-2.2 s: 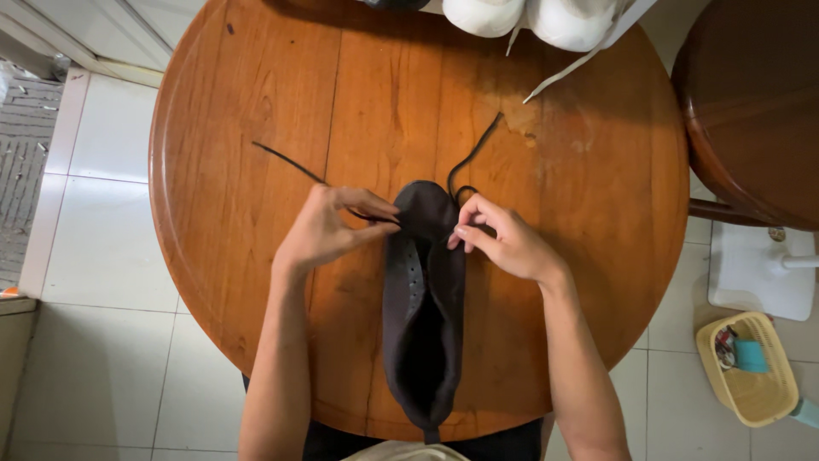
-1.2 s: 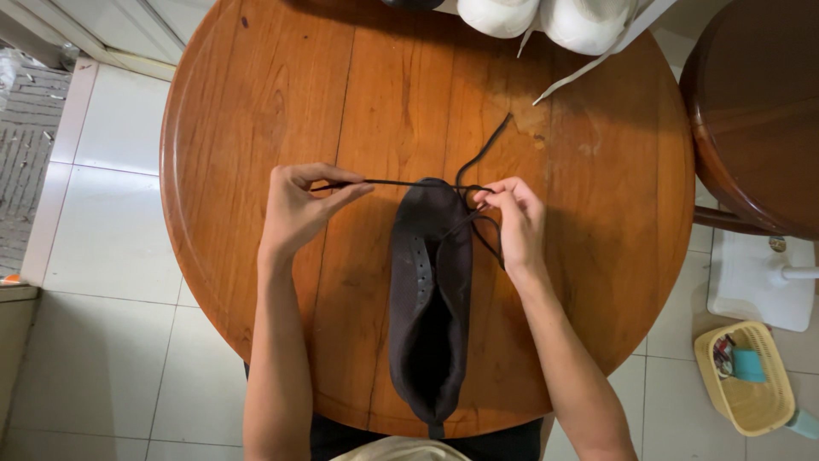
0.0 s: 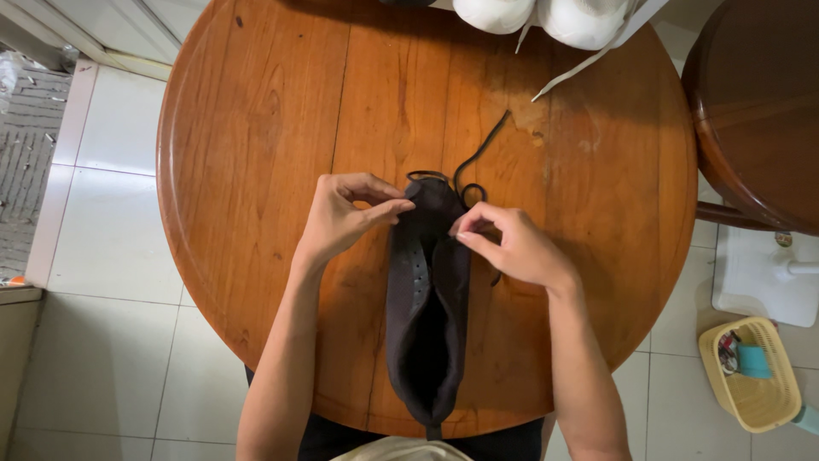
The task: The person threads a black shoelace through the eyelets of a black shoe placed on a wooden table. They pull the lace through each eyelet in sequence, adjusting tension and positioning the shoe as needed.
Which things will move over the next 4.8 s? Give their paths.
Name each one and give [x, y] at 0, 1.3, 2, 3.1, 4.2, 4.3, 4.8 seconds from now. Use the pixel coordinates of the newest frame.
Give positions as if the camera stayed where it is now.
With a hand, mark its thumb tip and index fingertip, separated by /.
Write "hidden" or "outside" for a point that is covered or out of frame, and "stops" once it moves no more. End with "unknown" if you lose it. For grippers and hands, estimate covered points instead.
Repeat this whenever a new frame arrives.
left hand: [404, 204]/[399, 199] [370, 170]/[367, 167] [351, 207]/[352, 195] stops
right hand: [462, 237]/[463, 237] [466, 242]/[474, 245] [472, 245]/[479, 243] [477, 231]/[484, 240] [475, 222]/[476, 234] [472, 222]/[475, 232] [452, 243]/[455, 237]

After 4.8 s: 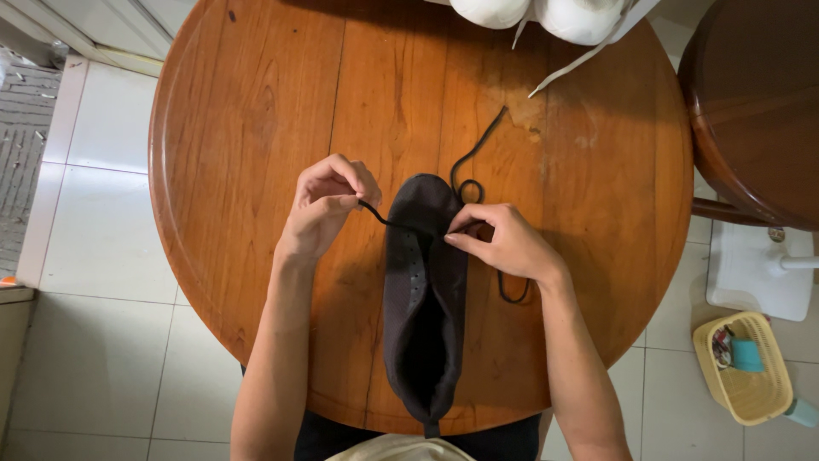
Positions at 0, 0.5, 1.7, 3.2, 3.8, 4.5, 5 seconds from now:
left hand: [352, 202]/[354, 192] [358, 202]/[358, 194] [394, 199]/[384, 195] [403, 211]/[391, 207] [411, 217]/[401, 211] [420, 222]/[407, 216] [423, 229]/[410, 220]
right hand: [450, 240]/[452, 234] [471, 225]/[466, 235] [475, 212]/[476, 228] [445, 247]/[454, 238] [457, 235]/[463, 240] [445, 244]/[452, 236] [464, 218]/[464, 228]

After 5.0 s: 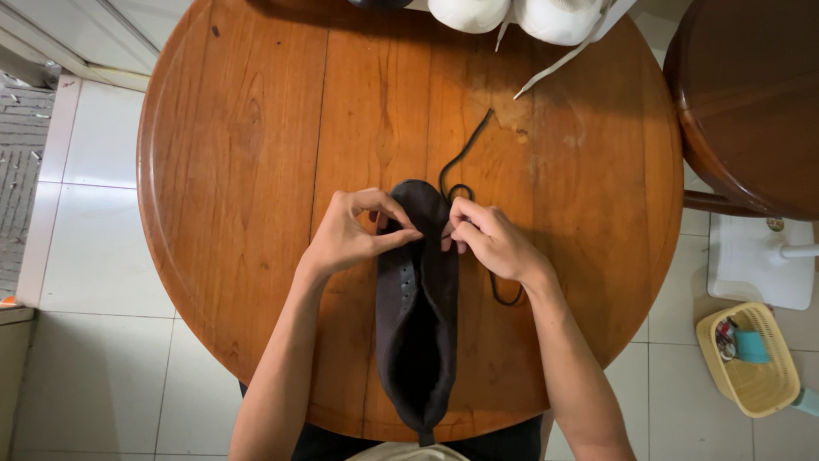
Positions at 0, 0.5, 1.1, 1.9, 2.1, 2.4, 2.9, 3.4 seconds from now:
black shoelace: [452, 201] [454, 207] [456, 201] [458, 208] [457, 209] [454, 206] [453, 194] [481, 270]
left hand: [415, 236]/[402, 227] [414, 236]/[406, 228] [414, 238]/[404, 227] [416, 218]/[421, 191] [417, 217]/[421, 191] [417, 215]/[419, 187] stops
right hand: [457, 223]/[457, 233] [437, 251]/[441, 244] [456, 228]/[459, 239] [438, 249]/[445, 245] [439, 246]/[447, 244] [450, 236]/[454, 241] [453, 195]/[461, 190] [487, 267]/[489, 260]

